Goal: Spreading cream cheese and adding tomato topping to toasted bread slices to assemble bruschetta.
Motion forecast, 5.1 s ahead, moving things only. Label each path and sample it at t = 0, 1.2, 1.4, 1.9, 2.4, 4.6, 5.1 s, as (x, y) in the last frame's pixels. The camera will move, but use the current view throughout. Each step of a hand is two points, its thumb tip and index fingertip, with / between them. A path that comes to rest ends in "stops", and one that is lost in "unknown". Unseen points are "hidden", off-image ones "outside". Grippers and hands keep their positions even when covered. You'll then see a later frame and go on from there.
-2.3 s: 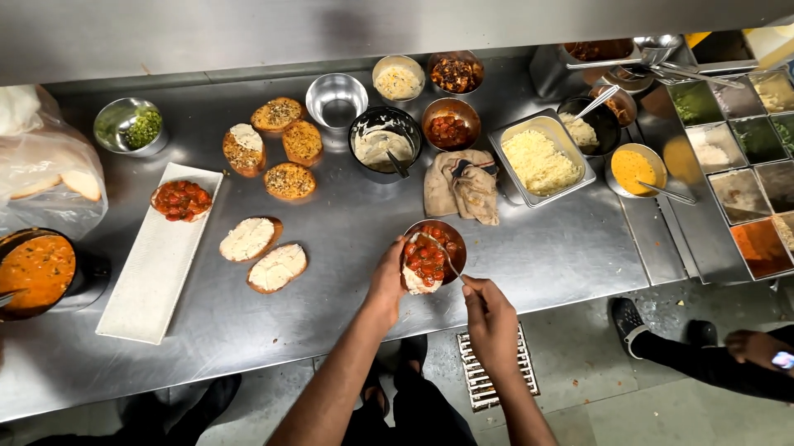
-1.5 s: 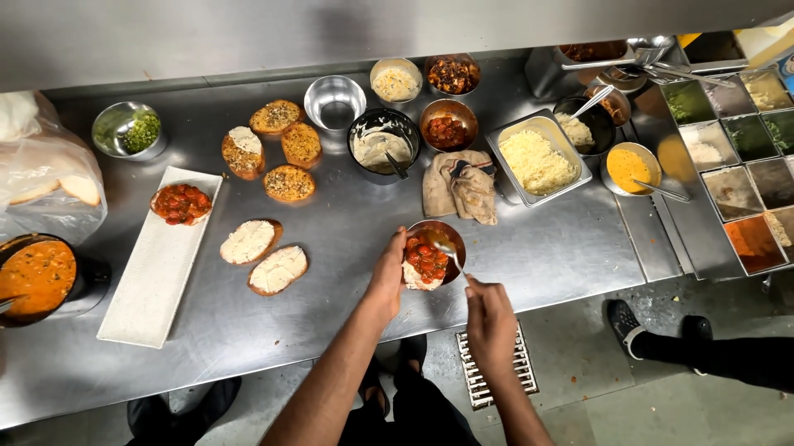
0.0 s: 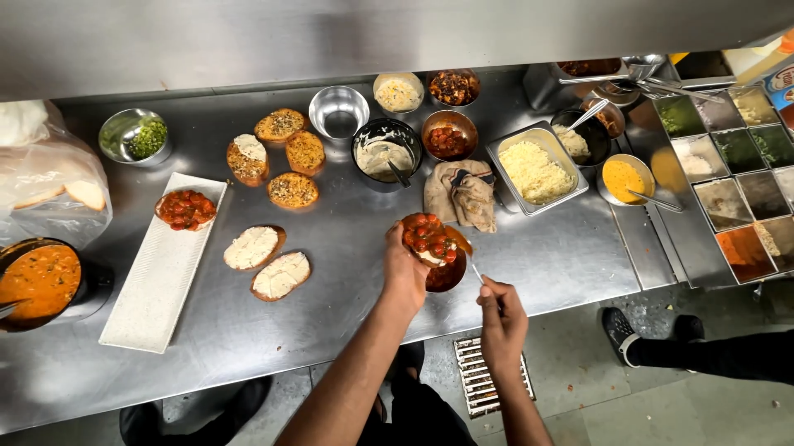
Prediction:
metal spoon: (473, 264) (489, 277) (504, 271) (502, 261) hidden hidden hidden
toast slice with cream cheese: (428, 239) (425, 242) (426, 243) hidden hidden (163, 259) (164, 260)
left hand: (394, 225)/(418, 219) (396, 241)/(409, 227) (397, 243)/(410, 230) (400, 243)/(413, 228) (389, 249)/(398, 234) (124, 268)/(137, 255) (132, 273)/(142, 259)
right hand: (482, 290)/(479, 282) (519, 297)/(514, 287) (532, 292)/(527, 283) (520, 273)/(515, 263) (523, 287)/(513, 278) unknown

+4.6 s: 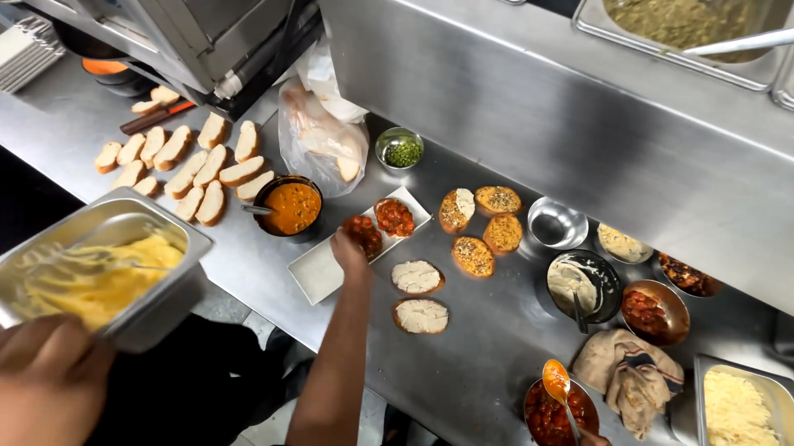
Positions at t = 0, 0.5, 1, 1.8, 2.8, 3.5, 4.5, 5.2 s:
metal spoon: hidden hidden (557, 416) (601, 444) (588, 445) outside outside outside
toast slice with cream cheese: (421, 316) (421, 316) (421, 316) (452, 331) (467, 336) (546, 399) (533, 400) (550, 423)
left hand: (340, 227)/(351, 224) (341, 233)/(350, 227) (345, 246)/(339, 248) (455, 362)/(432, 311) (483, 344)/(456, 325) (533, 389)/(543, 391) (523, 380)/(532, 386) (562, 396)/(566, 398)

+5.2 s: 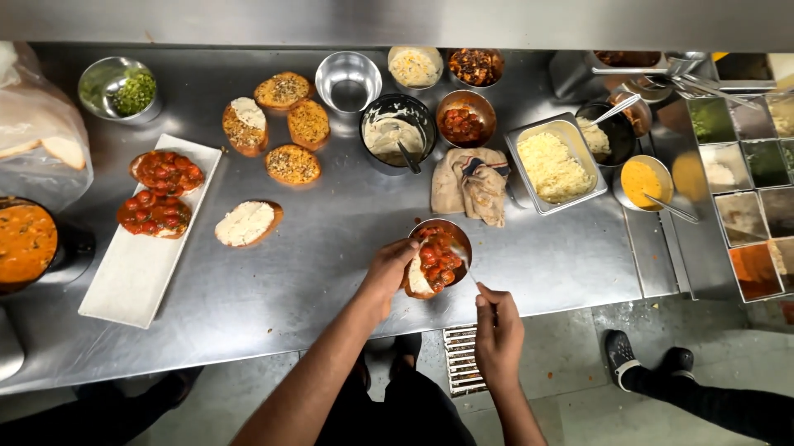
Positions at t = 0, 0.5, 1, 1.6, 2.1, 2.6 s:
metal spoon: (470, 271) (452, 271) (474, 280) (475, 281) (482, 257) (482, 273)
toast slice with cream cheese: (424, 269) (417, 253) (437, 255) stops
right hand: (481, 297)/(479, 289) (466, 287)/(459, 281) (489, 306)/(483, 304) (485, 316)/(486, 307) (492, 292)/(490, 285) (510, 297)/(501, 294)

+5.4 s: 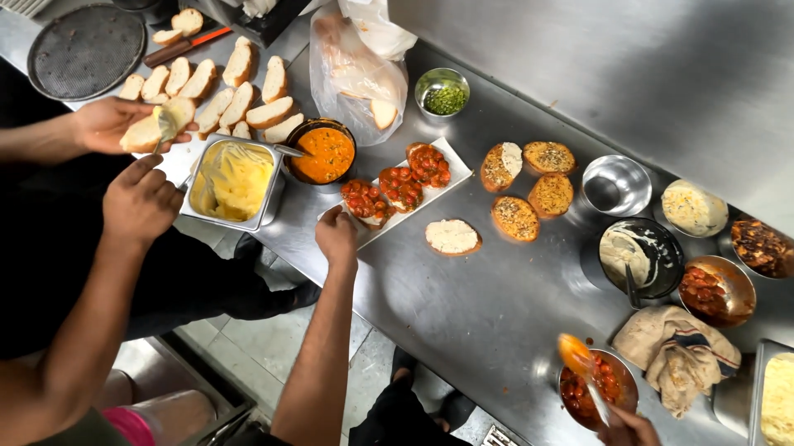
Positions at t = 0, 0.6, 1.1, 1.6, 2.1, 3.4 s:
metal spoon: (591, 384) (393, 218) (390, 219) (390, 221) (475, 249) (613, 399)
toast slice with cream cheese: (453, 237) (453, 237) (453, 237) (453, 237) (453, 237) (476, 241)
left hand: (342, 215)/(340, 207) (353, 224)/(352, 207) (361, 230)/(360, 211) (363, 229)/(358, 213) (418, 261)/(410, 255) (493, 256)/(452, 230)
right hand: (623, 429)/(619, 419) (411, 244)/(411, 232) (409, 244)/(409, 236) (408, 245)/(408, 237) (498, 274)/(491, 268) (619, 431)/(625, 424)

